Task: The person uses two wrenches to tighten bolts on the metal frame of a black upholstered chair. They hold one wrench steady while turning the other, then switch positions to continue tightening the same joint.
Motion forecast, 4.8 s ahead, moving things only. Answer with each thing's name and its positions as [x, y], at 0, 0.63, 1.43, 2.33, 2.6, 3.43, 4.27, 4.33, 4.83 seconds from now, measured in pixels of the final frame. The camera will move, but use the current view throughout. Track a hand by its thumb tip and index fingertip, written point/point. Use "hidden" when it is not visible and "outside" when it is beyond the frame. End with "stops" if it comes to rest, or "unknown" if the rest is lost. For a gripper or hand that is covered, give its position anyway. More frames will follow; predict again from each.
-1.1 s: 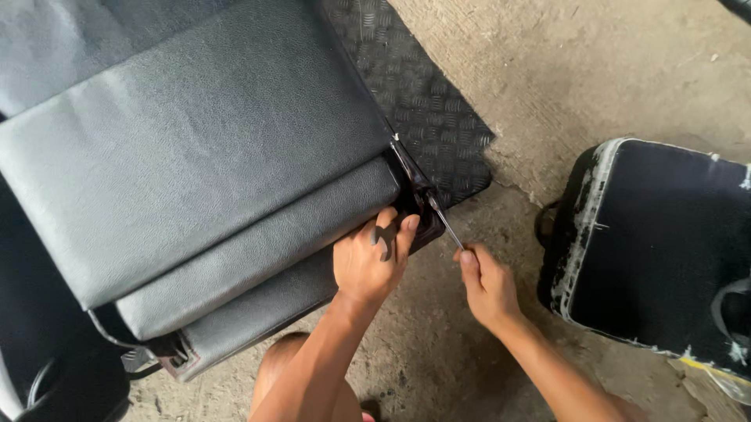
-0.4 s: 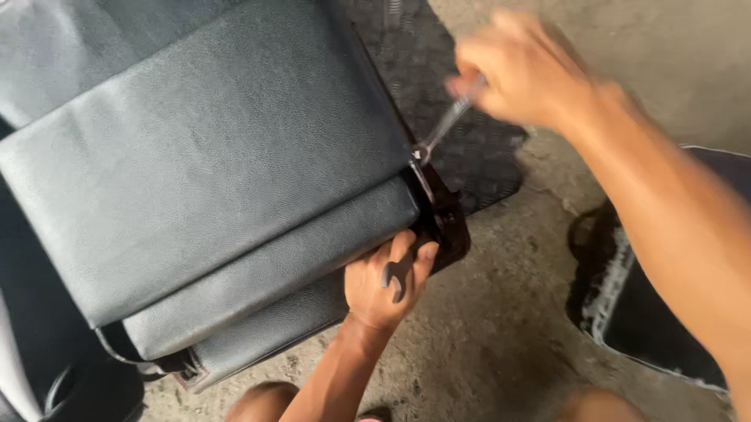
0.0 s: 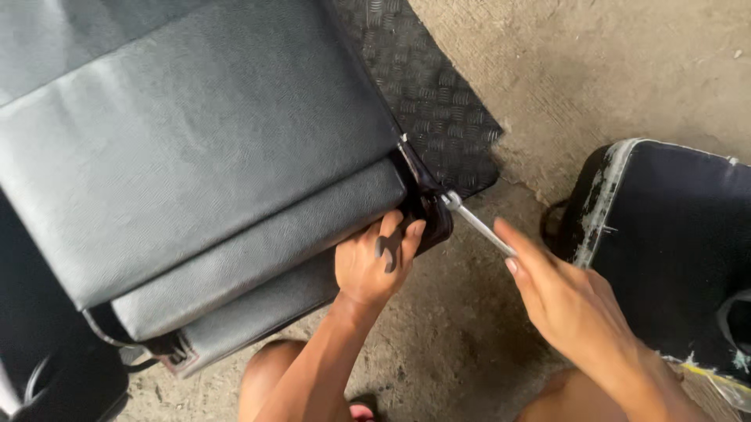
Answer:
silver combination wrench: [481, 226] [476, 231] [470, 236] hidden hidden hidden hidden hidden [453, 215]
dark open-end wrench: [393, 243] [398, 229] [390, 226] [385, 224] [377, 220] [382, 218] [387, 218] stops
right hand: [511, 260]/[502, 224] [490, 212]/[488, 215] [488, 272]/[486, 244] [430, 216]/[437, 205] [467, 233]/[464, 228] [456, 237]/[454, 232] [465, 220]/[460, 208] [451, 223]/[449, 209] [482, 248]/[477, 222]

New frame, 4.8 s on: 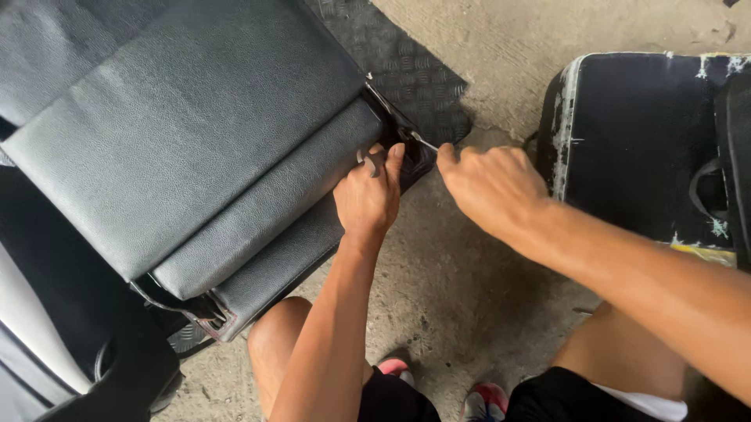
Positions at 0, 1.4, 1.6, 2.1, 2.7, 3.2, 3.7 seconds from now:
silver combination wrench: [429, 145] [433, 158] [431, 152] [424, 138] [445, 113] [477, 169] [458, 139]
dark open-end wrench: [374, 161] [370, 181] [374, 182] [375, 188] [373, 181] [355, 183] [341, 176]
left hand: [399, 148]/[383, 158] [395, 162]/[381, 164] [397, 164]/[382, 165] [397, 168]/[383, 170] [395, 161]/[381, 166] [375, 155]/[374, 170] [372, 170]/[376, 183]
right hand: [460, 167]/[452, 147] [448, 163]/[458, 171] [438, 154]/[450, 152] [436, 130]/[441, 121] [445, 93]/[461, 96] [468, 189]/[471, 200] [434, 157]/[430, 153]

